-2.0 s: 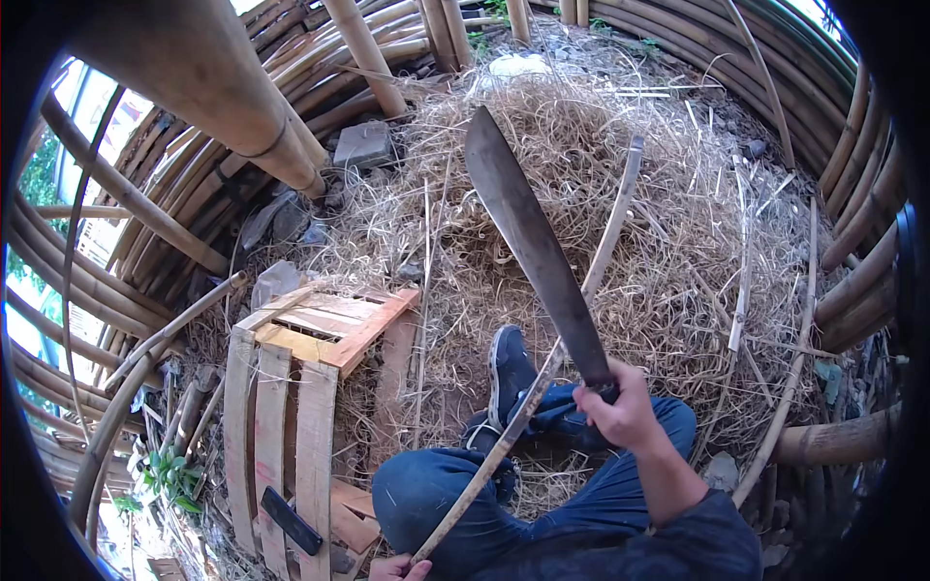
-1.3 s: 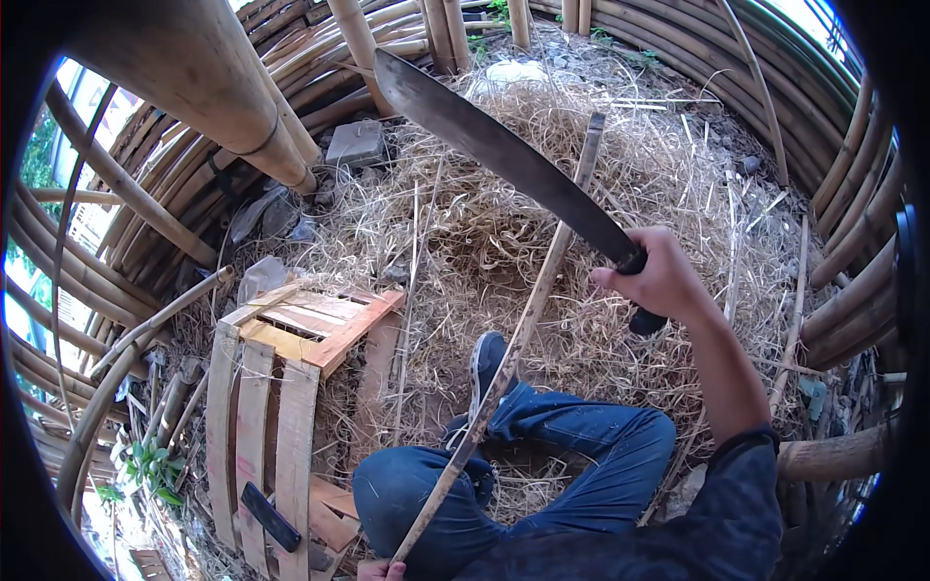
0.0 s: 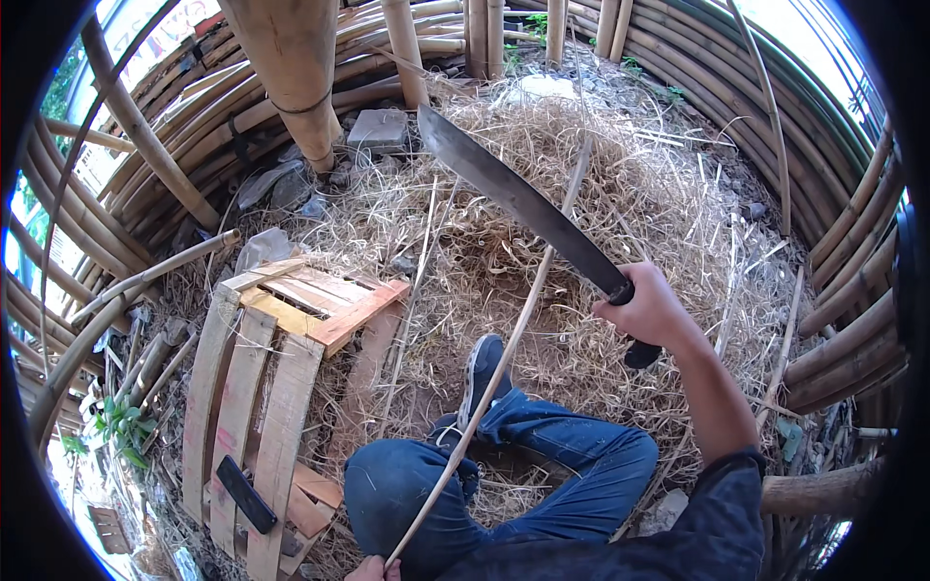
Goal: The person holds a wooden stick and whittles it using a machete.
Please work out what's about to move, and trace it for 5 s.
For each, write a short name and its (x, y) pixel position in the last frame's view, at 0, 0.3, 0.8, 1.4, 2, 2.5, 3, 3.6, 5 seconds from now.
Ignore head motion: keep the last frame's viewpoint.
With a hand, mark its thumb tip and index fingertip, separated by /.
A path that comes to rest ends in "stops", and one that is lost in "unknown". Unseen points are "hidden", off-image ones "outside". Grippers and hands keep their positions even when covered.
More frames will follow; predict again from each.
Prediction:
machete with black handle: (541, 218) (543, 191) (556, 215) (529, 240) (601, 202) (568, 248) (561, 266) (563, 245) (534, 290)
long thin wooden stick: (501, 366) (510, 363) (512, 369) (514, 374) (520, 388) (498, 393) (493, 408) (490, 431) (486, 449)
right hand: (595, 308)/(611, 302) (608, 282)/(619, 276) (604, 308)/(613, 307) (593, 327)/(603, 322) (616, 303)/(625, 298) (610, 335)/(616, 330) (598, 352)/(605, 343) (589, 352)/(593, 345) (562, 406)/(568, 401)

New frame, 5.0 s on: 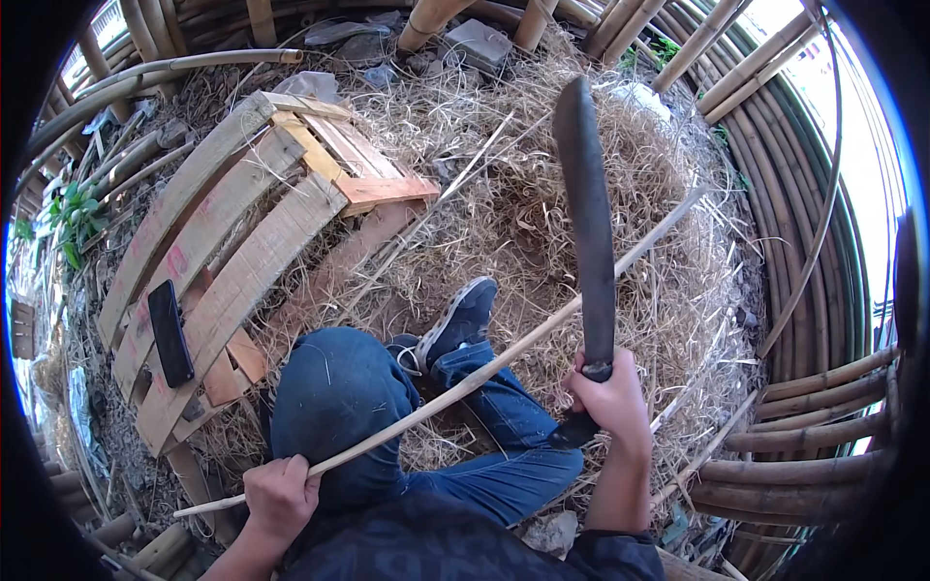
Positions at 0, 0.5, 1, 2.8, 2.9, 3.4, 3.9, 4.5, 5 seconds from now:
machete with black handle: (594, 261) (551, 284) (670, 267) (664, 299) (657, 300) (645, 302) (623, 296) (653, 294) (650, 294)
long thin wooden stick: (459, 391) (472, 391) (472, 398) (467, 411) (465, 407) (461, 397) (448, 395) (458, 405) (452, 402)
left hand: (319, 468)/(298, 480) (316, 468)/(294, 475) (315, 470)/(292, 474) (307, 465)/(280, 474) stops
right hand: (564, 382)/(570, 380) (575, 409)/(585, 386) (675, 336)/(672, 330) (649, 345)/(646, 351) (643, 347)/(642, 351) (641, 350)/(637, 354) (617, 341)/(617, 344) (642, 337)/(638, 342) (644, 336)/(639, 340)

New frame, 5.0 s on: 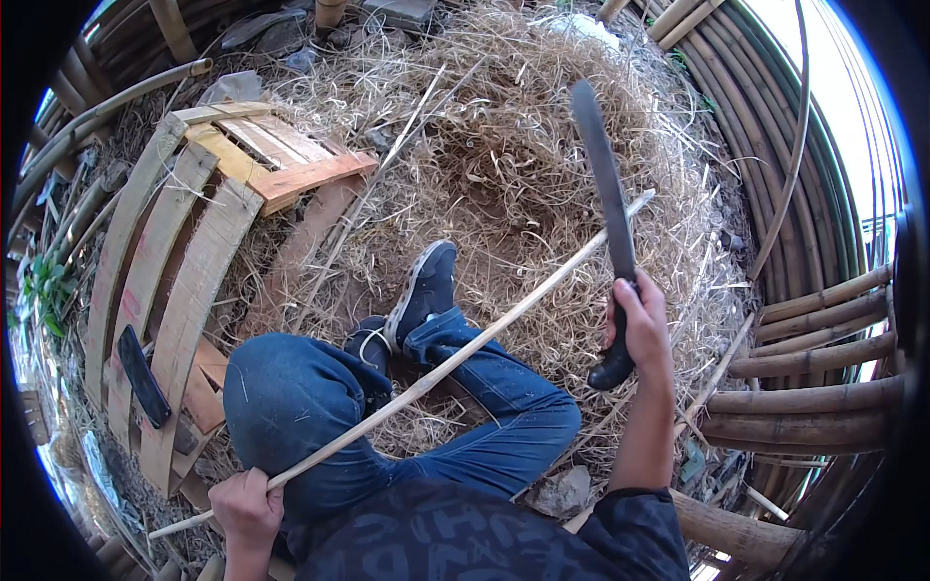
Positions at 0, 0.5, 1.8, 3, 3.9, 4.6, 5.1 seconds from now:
machete with black handle: (618, 232) (583, 249) (604, 245) (603, 254) (566, 256) (551, 269) (460, 279)
right hand: (619, 281)/(614, 285) (590, 297)/(589, 299) (592, 299)/(591, 306) (589, 312)/(588, 317) (562, 317)/(560, 318) (545, 333)/(548, 334) (485, 377)/(491, 355)

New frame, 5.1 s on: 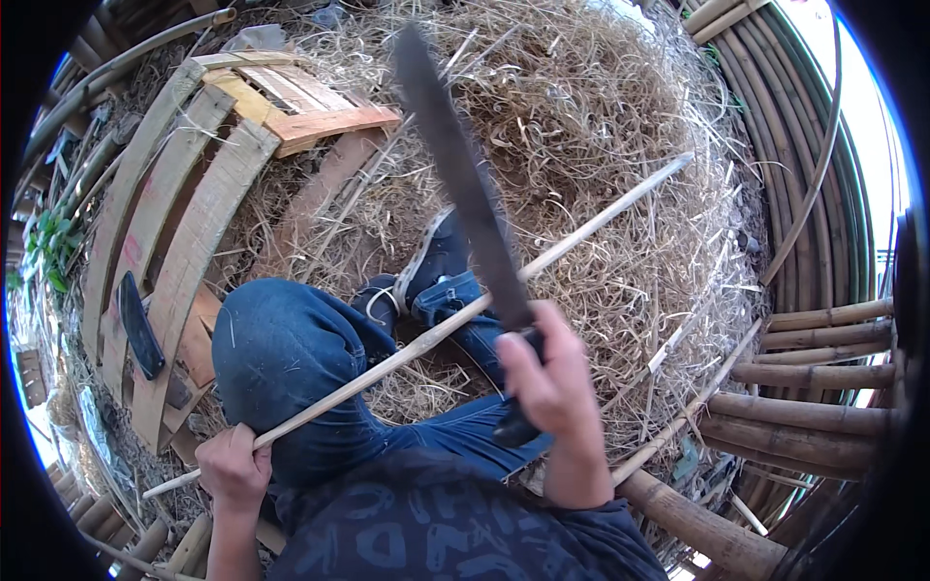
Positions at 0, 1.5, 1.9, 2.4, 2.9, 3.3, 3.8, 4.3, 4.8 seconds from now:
machete with black handle: (484, 232) (500, 245) (492, 271) (509, 274) (534, 280) (522, 295) (508, 297) (540, 300) (489, 319)
long thin wooden stick: (429, 340) (375, 345) (393, 357) (397, 360) (411, 376) (417, 384) (415, 388) (415, 382) (413, 379)
left hand: (270, 431)/(248, 446) (258, 469)/(246, 482) (277, 481)/(265, 486) (283, 475)/(267, 483) (286, 470)/(270, 480) (296, 475)/(275, 485) stops
right hand: (502, 340)/(509, 317) (488, 334)/(509, 311) (494, 347)/(508, 336) (508, 350)/(518, 337) (527, 358)/(531, 340) (520, 362)/(526, 345) (509, 373)/(513, 359) (518, 375)/(522, 359) (491, 399)/(496, 383)

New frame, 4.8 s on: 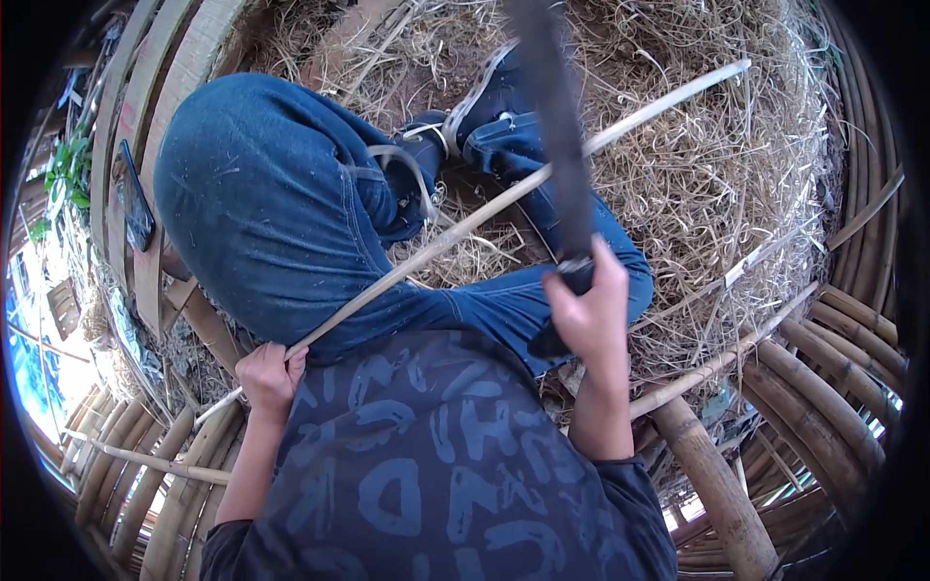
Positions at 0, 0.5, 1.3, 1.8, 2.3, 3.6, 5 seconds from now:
machete with black handle: (567, 160) (660, 112) (585, 50) (525, 74) (578, 72) (593, 59) (652, 59)
long thin wooden stick: (458, 232) (453, 190) (451, 163) (431, 172) (429, 179) (460, 147) (460, 210)
left hand: (306, 344)/(282, 361) (278, 324)/(254, 345) (284, 313)/(263, 321) (284, 308)/(266, 322) (287, 310)/(264, 320) (282, 324)/(262, 340) (282, 357)/(267, 349)
right hand: (557, 267)/(566, 247) (619, 224)/(633, 206) (594, 182)/(601, 153) (546, 203)/(554, 168) (555, 210)/(568, 184) (586, 209)/(607, 199) (663, 191)/(676, 172)

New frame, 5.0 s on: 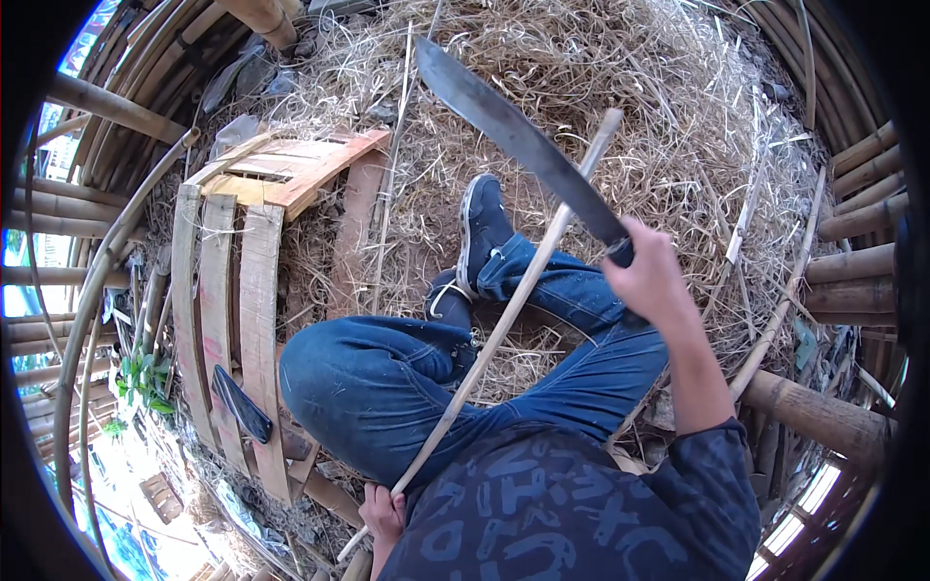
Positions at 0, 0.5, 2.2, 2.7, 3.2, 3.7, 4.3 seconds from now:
machete with black handle: (549, 166) (584, 162) (612, 169) (535, 230) (596, 138) (519, 156) (546, 95)
long thin wooden stick: (497, 337) (507, 328) (513, 332) (498, 342) (499, 329) (479, 321) (501, 300)
left hand: (403, 492)/(389, 492) (406, 482)/(390, 479) (414, 480)/(394, 469) (415, 479)/(393, 470) (401, 477)/(388, 481) (402, 466)/(380, 455) (398, 466)/(380, 455)
right hand: (609, 256)/(613, 233) (623, 246)/(625, 231) (626, 267)/(631, 259) (602, 296)/(604, 276) (619, 254)/(622, 236) (595, 239)/(599, 223) (608, 206)/(610, 182)

